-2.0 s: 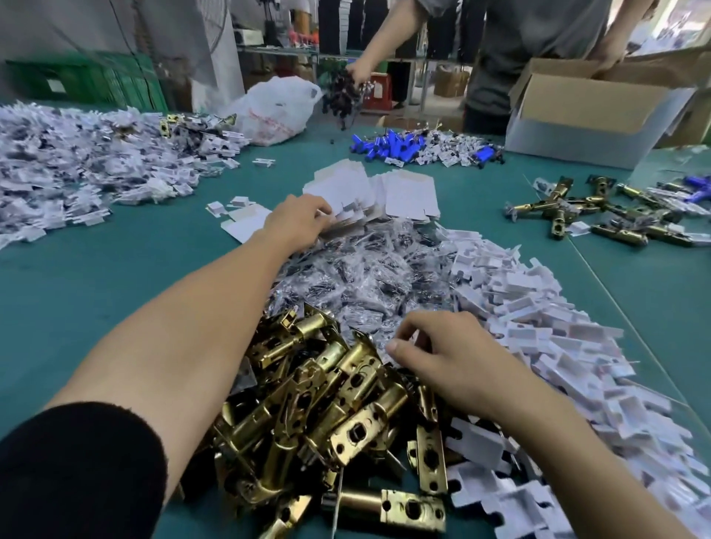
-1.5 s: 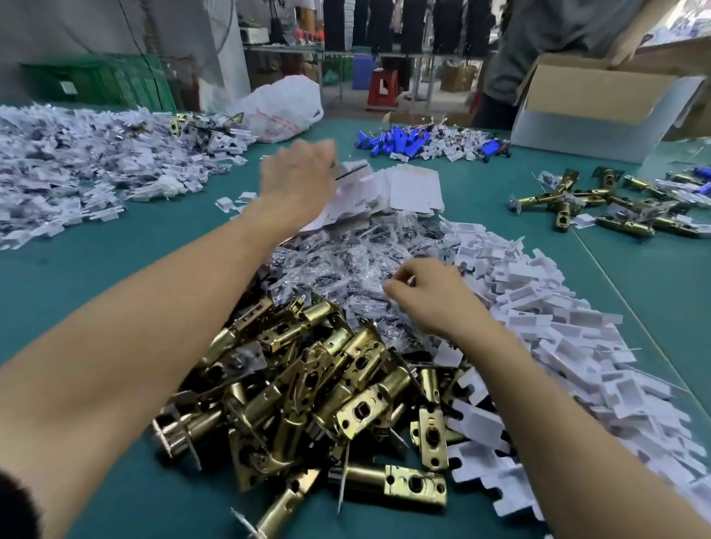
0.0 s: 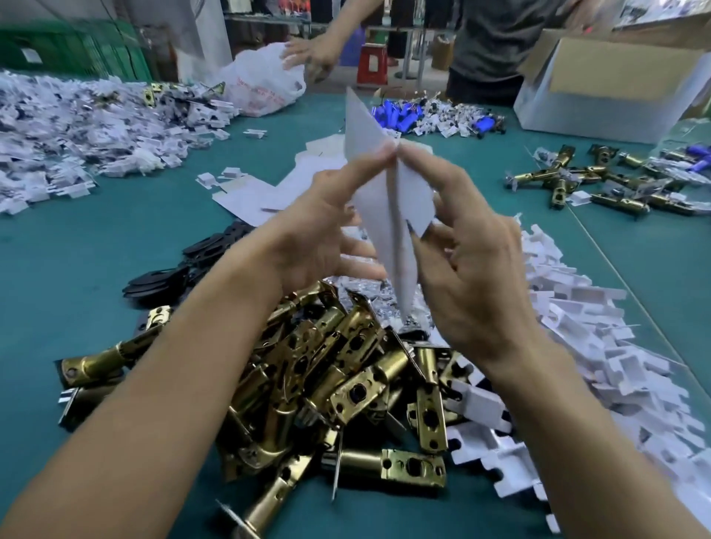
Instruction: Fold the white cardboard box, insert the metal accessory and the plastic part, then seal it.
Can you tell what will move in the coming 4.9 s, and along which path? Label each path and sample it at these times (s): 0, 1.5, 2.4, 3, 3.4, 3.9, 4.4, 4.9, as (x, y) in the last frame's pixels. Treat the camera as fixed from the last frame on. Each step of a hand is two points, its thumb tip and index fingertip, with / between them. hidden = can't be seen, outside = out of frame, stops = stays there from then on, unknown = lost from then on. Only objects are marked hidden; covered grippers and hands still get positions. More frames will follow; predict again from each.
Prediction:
white cardboard box: (387, 200) (411, 190) (384, 211) (385, 204) (383, 202) (370, 211) (427, 144) (281, 123)
left hand: (400, 150)/(407, 190) (394, 217)/(401, 165) (393, 261)/(403, 156) (383, 254)/(391, 143) (385, 252)/(387, 133) (395, 238)/(403, 182) (402, 142)/(352, 138) (327, 100)/(308, 113)
right hand: (407, 223)/(404, 145) (394, 208)/(371, 208) (435, 194)/(444, 194) (416, 202)/(414, 185) (404, 214)/(420, 189) (387, 218)/(405, 206) (462, 185)/(516, 146) (372, 253)/(362, 214)

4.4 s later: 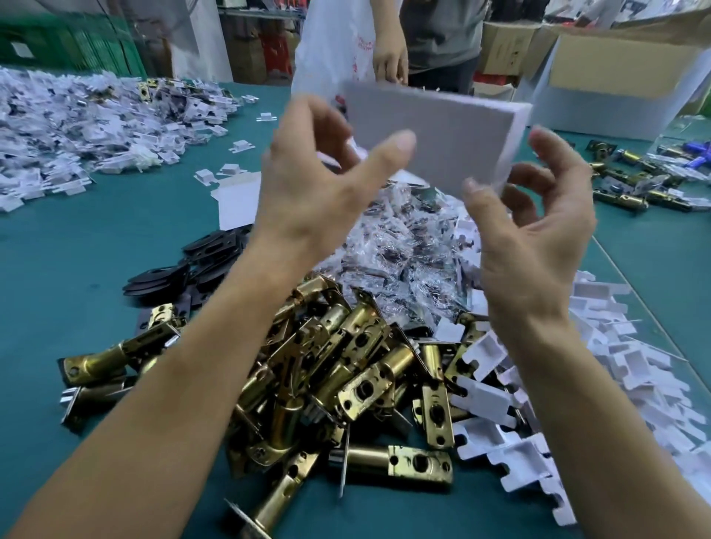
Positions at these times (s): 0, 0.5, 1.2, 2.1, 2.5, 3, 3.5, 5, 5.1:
white cardboard box: (433, 139) (286, 117) (234, 88) (363, 192) (373, 190) (398, 196) (408, 209) (355, 138) (381, 156)
brass door latch: hidden hidden hidden (493, 129) (462, 122) (472, 119) (461, 133) hidden hidden
white plastic part: hidden hidden hidden hidden hidden hidden hidden (488, 214) (481, 107)
left hand: (409, 137)/(358, 132) (334, 94)/(312, 107) (275, 57)/(264, 68) (382, 250)/(394, 186) (379, 272)/(397, 199) (402, 247)/(408, 191) (400, 231)/(420, 210) (387, 178)/(374, 149) (392, 199)/(387, 163)
right hand: (469, 180)/(523, 141) (377, 250)/(367, 210) (309, 284)/(270, 259) (484, 146)/(540, 61) (435, 160)/(507, 43) (446, 136)/(521, 30) (436, 153)/(475, 94) (489, 198)/(483, 194) (511, 80)/(512, 55)

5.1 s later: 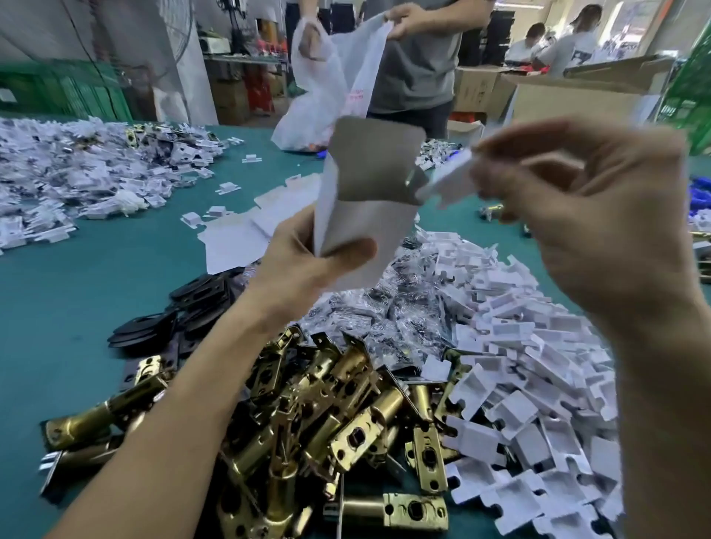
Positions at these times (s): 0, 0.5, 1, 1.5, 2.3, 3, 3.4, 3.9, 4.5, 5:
white cardboard box: (364, 211) (375, 215) (364, 206) (307, 193) (246, 160) (188, 161) (203, 159) (273, 179) (322, 221) (334, 230)
white plastic part: (450, 180) (411, 189) hidden hidden hidden hidden hidden hidden hidden hidden
black strike plate: hidden hidden hidden hidden hidden hidden hidden (376, 270) (402, 208) (338, 182)
left hand: (376, 250)/(370, 217) (384, 257)/(379, 223) (374, 245)/(364, 216) (323, 207)/(310, 197) (271, 168)/(251, 159) (216, 163)/(193, 155) (230, 165)/(209, 155) (290, 193)/(276, 175) (323, 243)/(325, 219) (337, 253)/(346, 221)
right hand: (473, 158)/(472, 141) (424, 161)/(420, 148) (414, 166)/(410, 206) (437, 280)/(421, 288) (378, 308)/(370, 303) (208, 298)/(194, 287) (217, 283)/(216, 282) (385, 251)/(367, 254) (407, 195)/(403, 182) (335, 168)/(327, 165)

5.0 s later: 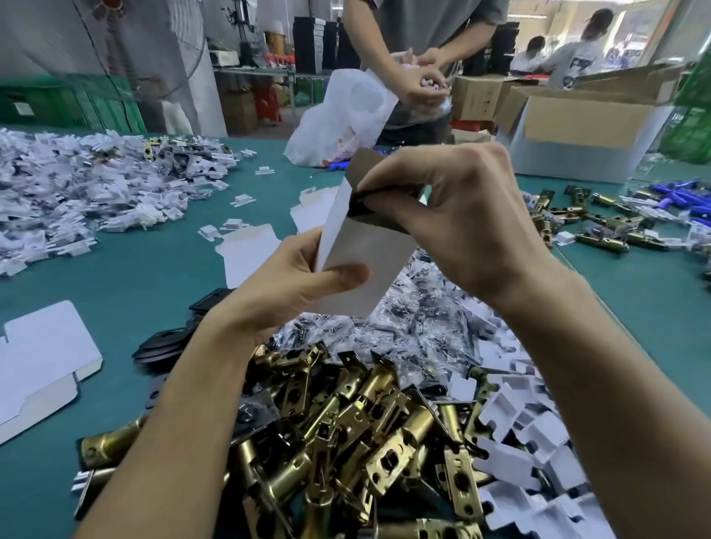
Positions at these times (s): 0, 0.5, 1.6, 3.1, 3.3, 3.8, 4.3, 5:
white cardboard box: (364, 250) (363, 249) (310, 204) (375, 254) (375, 255) (384, 251) (401, 273) (400, 306)
small clear bag of screws: hidden hidden (391, 307) (398, 212) hidden hidden hidden hidden
left hand: (367, 272)/(376, 241) (367, 273)/(374, 242) (320, 203)/(314, 198) (386, 280)/(392, 251) (383, 282)/(391, 252) (377, 271)/(393, 249) (407, 284)/(406, 248) (395, 291)/(389, 278)
right hand: (370, 190)/(362, 187) (365, 210)/(348, 206) (390, 327)/(381, 296) (402, 205)/(416, 203) (393, 222)/(397, 227) (408, 237)/(420, 210) (428, 266)/(419, 234) (419, 293)/(417, 286)

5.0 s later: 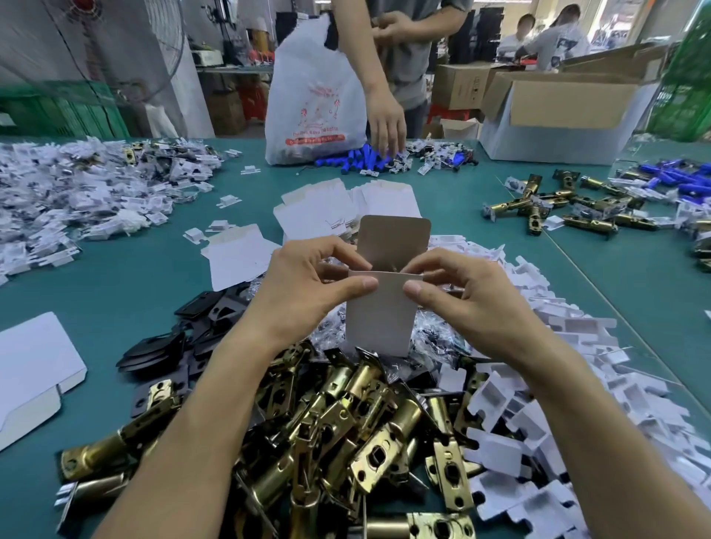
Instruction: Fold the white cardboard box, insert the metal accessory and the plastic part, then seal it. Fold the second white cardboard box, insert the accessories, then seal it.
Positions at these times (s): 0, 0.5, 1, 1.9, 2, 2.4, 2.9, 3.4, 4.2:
white cardboard box: (383, 300) (382, 306) (383, 309) (380, 309) (379, 307) (387, 238) (371, 241) (157, 235) (155, 268)
left hand: (378, 285)/(370, 272) (371, 290)/(369, 267) (370, 265)/(365, 254) (374, 286)/(379, 265) (372, 281)/(377, 263) (344, 219)/(348, 222) (341, 217)/(329, 222) (159, 245)/(116, 256) (157, 287)/(142, 273)
right hand: (403, 286)/(400, 278) (404, 259)/(402, 249) (403, 264)/(395, 256) (397, 292)/(385, 265) (396, 291)/(384, 266) (423, 247)/(424, 219) (408, 246)/(408, 214) (399, 266)/(384, 238) (380, 282)/(362, 278)

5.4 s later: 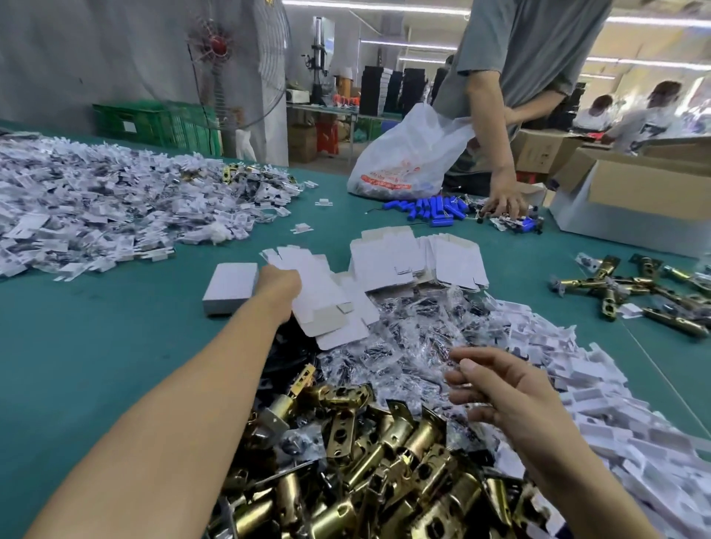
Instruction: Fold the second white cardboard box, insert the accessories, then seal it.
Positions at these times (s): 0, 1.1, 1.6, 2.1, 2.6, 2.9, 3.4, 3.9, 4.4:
white cardboard box: (309, 287) (497, 326) (490, 330) (483, 363) (487, 336) (443, 335) (559, 314) (523, 323) (505, 303)
flat white box blank: (350, 315) (345, 297) (296, 280) (298, 277) (314, 300) stops
left hand: (290, 282)/(286, 275) (376, 334)/(355, 300) (320, 299)/(311, 294) (329, 294)/(305, 296) (441, 225)/(487, 287) (494, 287)/(455, 250) (562, 387)/(515, 210) (506, 384)/(511, 250) (503, 352)/(484, 278)
right hand: (463, 364)/(449, 357) (494, 347)/(498, 332) (492, 352)/(490, 339) (489, 365)/(480, 353) (486, 349)/(455, 337) (457, 350)/(454, 327) (547, 309)/(550, 276) (535, 319)/(586, 308) (487, 332)/(476, 305)

